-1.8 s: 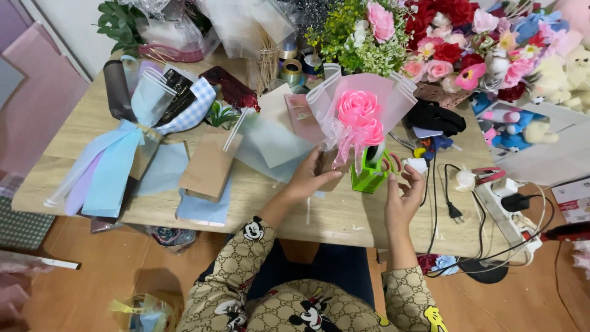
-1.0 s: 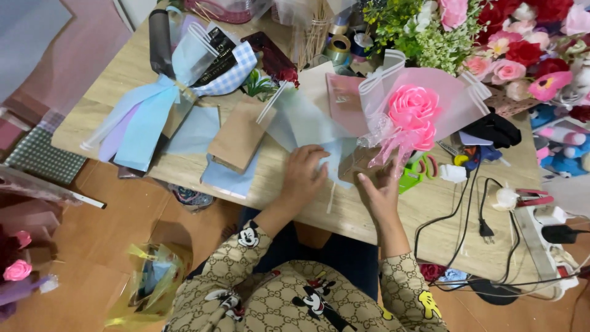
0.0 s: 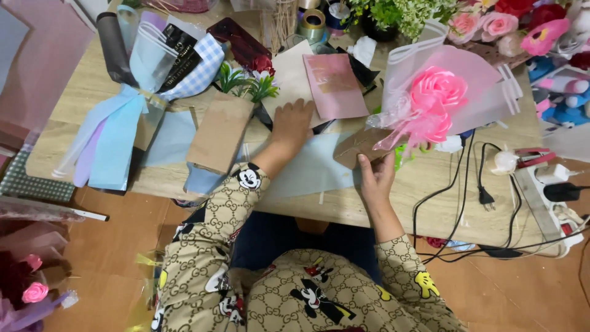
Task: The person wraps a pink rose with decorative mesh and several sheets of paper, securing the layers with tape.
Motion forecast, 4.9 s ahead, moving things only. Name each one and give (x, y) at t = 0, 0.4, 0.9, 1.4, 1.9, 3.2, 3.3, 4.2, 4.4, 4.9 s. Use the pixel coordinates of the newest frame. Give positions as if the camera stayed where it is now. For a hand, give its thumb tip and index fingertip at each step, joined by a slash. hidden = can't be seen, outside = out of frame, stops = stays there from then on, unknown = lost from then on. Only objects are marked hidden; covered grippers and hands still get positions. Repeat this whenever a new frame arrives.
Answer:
pink rose bouquet: (433, 103) (422, 104) (428, 100) (432, 98) (430, 101) (437, 99) (436, 98) (409, 72) stops
translucent white-striped wrapping sheet: (309, 168) (309, 168) (310, 173) (318, 185) stops
stack of cream, pink and black papers: (315, 88) (316, 84) (313, 93) (313, 83) (318, 81) (321, 62) stops
translucent lavender sheet: hidden hidden hidden hidden hidden (322, 92) (312, 100) (280, 48) (276, 54) (316, 97)
left hand: (308, 131)/(309, 106) (314, 120)/(305, 91) (348, 183)/(341, 158) (304, 117)/(311, 105) (314, 135)/(311, 111) (293, 93)/(284, 88) (300, 98)/(279, 90) (253, 87)/(252, 77) (248, 90)/(237, 69) (288, 112)/(290, 91)
right hand: (363, 155)/(377, 142) (360, 157)/(377, 141) (372, 153)/(394, 138) (373, 150)/(396, 137) (372, 153)/(394, 140) (374, 153)/(397, 138) (373, 152)/(396, 137) (362, 130)/(382, 117) stops

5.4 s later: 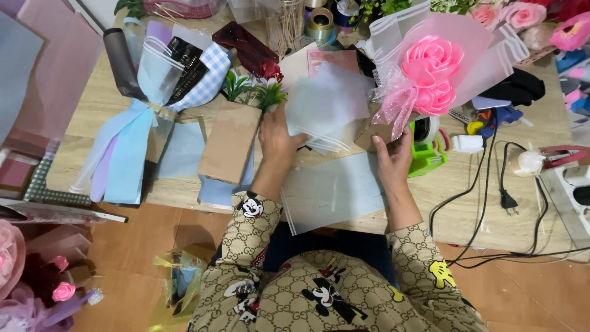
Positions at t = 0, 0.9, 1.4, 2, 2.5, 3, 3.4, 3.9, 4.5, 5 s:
pink rose bouquet: (427, 76) (424, 66) (424, 66) (424, 66) (424, 66) (424, 71) (427, 76) (410, 78) (413, 85) (402, 87)
frosted white-edged wrapping sheet: (318, 120) (331, 142) (431, 190) (425, 173) (435, 174) (496, 149) (535, 95) (521, 93) (517, 103) (508, 98)
left hand: (307, 136)/(281, 103) (289, 154)/(300, 149) (376, 184)/(362, 133) (388, 179)/(393, 179) (396, 182)/(406, 163) (396, 126)/(387, 97) (409, 142)/(389, 105) (400, 144)/(390, 114) (405, 146)/(396, 105) (395, 152)/(390, 113)
right hand: (375, 137)/(397, 120) (383, 163)/(435, 152) (395, 181)/(403, 178) (385, 178)/(391, 174) (393, 178)/(399, 175) (454, 154)/(460, 155) (453, 111)/(459, 110) (426, 111)/(431, 104) (433, 116)/(438, 105) (402, 131)/(424, 105)

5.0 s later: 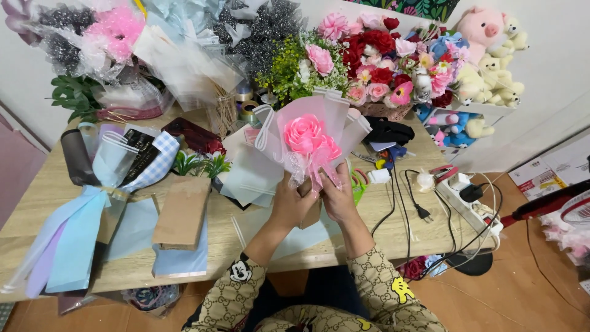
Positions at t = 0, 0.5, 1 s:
pink rose bouquet: (308, 143) (307, 153) (373, 152)
frosted white-edged wrapping sheet: (352, 132) (353, 141) (423, 148)
left hand: (317, 189)/(306, 162) (317, 201)/(309, 179) (329, 221)/(314, 190)
right hand: (321, 175)/(331, 155) (320, 187)/(334, 154) (369, 188)/(392, 163)

